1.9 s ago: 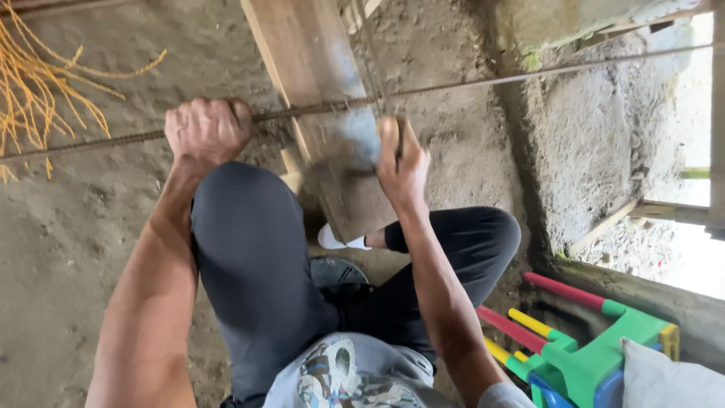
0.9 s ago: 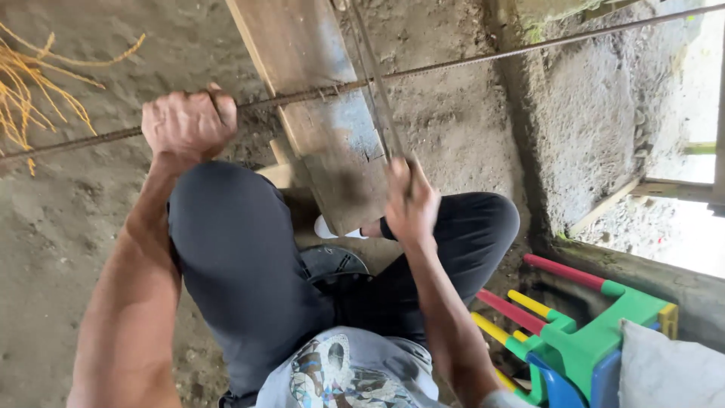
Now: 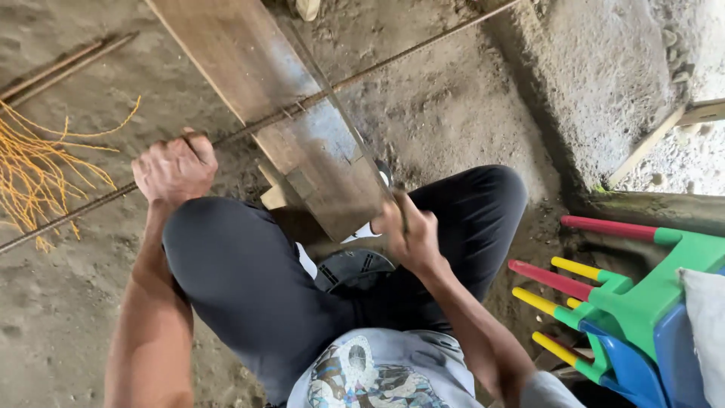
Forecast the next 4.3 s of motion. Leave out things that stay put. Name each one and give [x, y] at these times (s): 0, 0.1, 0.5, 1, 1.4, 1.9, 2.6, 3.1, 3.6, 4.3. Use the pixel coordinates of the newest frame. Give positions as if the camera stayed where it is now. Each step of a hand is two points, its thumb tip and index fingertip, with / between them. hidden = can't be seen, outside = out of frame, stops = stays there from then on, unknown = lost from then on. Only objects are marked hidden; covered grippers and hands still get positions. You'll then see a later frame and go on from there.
metal hacksaw: [346, 122] [361, 139] [310, 53] [306, 63] [325, 97] [315, 79] [331, 107] [315, 95] [315, 78] [322, 79]
left hand: [183, 130]/[182, 151] [185, 131]/[186, 153] [222, 143]/[193, 153] [222, 143]/[196, 158] [223, 145]/[195, 162] [223, 140]/[191, 160] [226, 145]/[192, 159] [220, 147]/[192, 163] [232, 143]/[197, 157] [230, 144]/[198, 156]
right hand: [381, 213]/[377, 209] [407, 227]/[396, 227] [343, 120]/[338, 111] [359, 127]/[345, 152] [372, 178]/[373, 190] [348, 141]/[344, 170] [381, 185]/[386, 214] [367, 170]/[377, 190] [346, 144]/[357, 179] [356, 155]/[363, 191]

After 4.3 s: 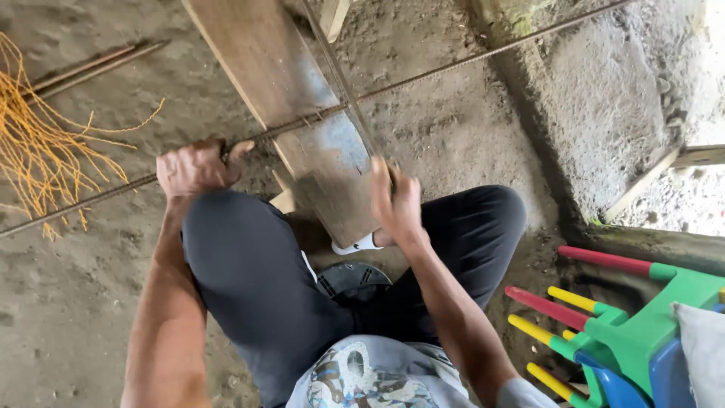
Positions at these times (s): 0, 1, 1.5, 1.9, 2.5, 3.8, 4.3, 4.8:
metal hacksaw: [346, 91] [333, 65] [344, 92] [365, 145] [369, 142] [352, 98] [381, 144] [377, 152]
left hand: [249, 145]/[217, 155] [248, 145]/[216, 156] [248, 147]/[217, 154] [248, 144]/[215, 156] [248, 142]/[214, 158] [247, 140]/[220, 161] [234, 150]/[213, 147] [240, 145]/[207, 156]
right hand: [370, 162]/[374, 198] [356, 124]/[361, 163] [372, 167]/[373, 199] [397, 210]/[401, 244] [381, 175]/[379, 201] [384, 174]/[387, 200] [427, 217]/[420, 263] [418, 230]/[409, 262]

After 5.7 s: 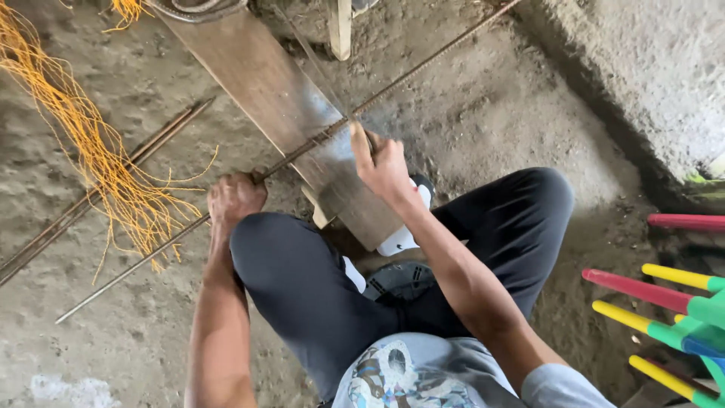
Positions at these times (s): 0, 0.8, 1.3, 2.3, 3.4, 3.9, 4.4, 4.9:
metal hacksaw: [319, 70] [361, 150] [317, 118] [307, 91] [311, 94] [333, 121] [347, 137] [350, 144]
right hand: [355, 126]/[368, 164] [405, 211]/[411, 250] [369, 171]/[377, 211] [345, 129]/[358, 169] [348, 136]/[358, 173] [380, 177]/[395, 208] [402, 201]/[406, 239] [399, 209]/[413, 247]

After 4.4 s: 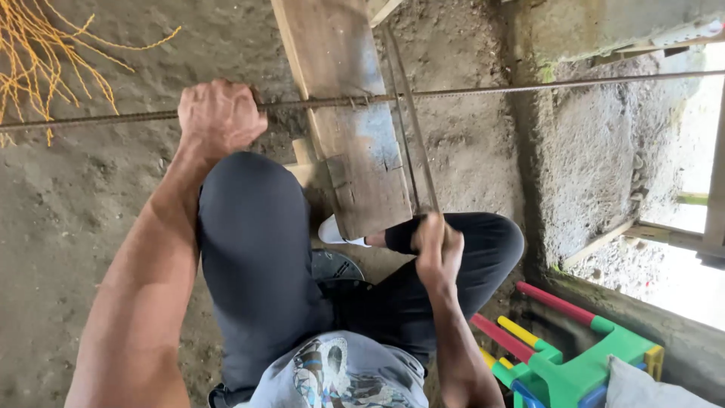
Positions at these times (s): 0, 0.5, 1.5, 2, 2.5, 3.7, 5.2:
metal hacksaw: [410, 125] [410, 134] [402, 67] [402, 50] [404, 56] [406, 33] [411, 75]
left hand: [257, 98]/[237, 116] [257, 102]/[236, 117] [252, 99]/[233, 115] [253, 94]/[234, 109] [253, 97]/[237, 116] [255, 110]/[241, 105] [287, 103]/[235, 121]
right hand: [438, 216]/[418, 251] [434, 223]/[424, 262] [429, 152]/[408, 190] [414, 104]/[400, 148] [413, 114]/[399, 148] [427, 110]/[411, 159] [426, 162]/[407, 174]

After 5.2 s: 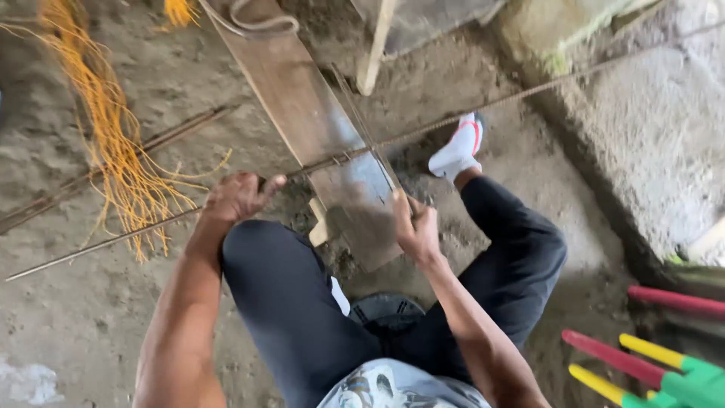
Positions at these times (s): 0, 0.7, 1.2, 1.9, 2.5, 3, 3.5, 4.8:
metal hacksaw: [366, 134] [363, 142] [350, 117] [368, 155] [370, 160] [363, 128] [361, 111] [364, 142]
right hand: [397, 197]/[389, 211] [388, 209]/[390, 237] [376, 169]/[379, 204] [399, 223]/[397, 260] [403, 229]/[402, 270] [387, 189]/[390, 227] [383, 162]/[391, 203] [394, 208]/[397, 247]

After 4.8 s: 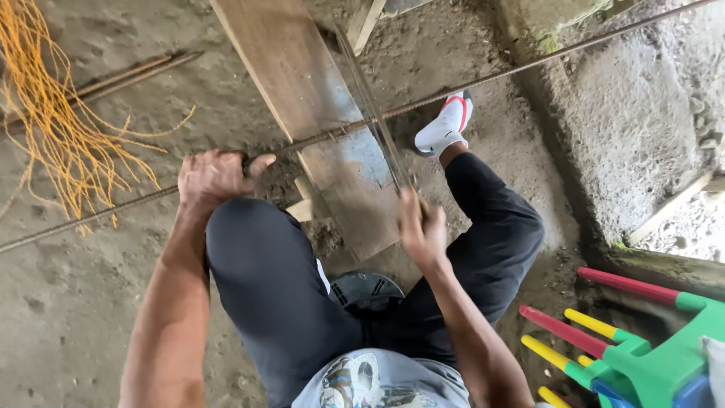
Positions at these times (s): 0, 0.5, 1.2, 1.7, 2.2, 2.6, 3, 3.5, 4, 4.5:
metal hacksaw: [370, 113] [363, 65] [378, 110] [374, 72] [375, 88] [395, 154] [390, 142] [374, 118] [373, 91] [385, 101]
right hand: [406, 191]/[408, 234] [387, 130]/[393, 174] [407, 183]/[406, 221] [398, 142]/[400, 186] [397, 146]/[397, 187] [431, 237]/[439, 273] [421, 217]/[414, 255] [408, 176]/[404, 209] [393, 139]/[391, 172] [416, 169]/[413, 213]

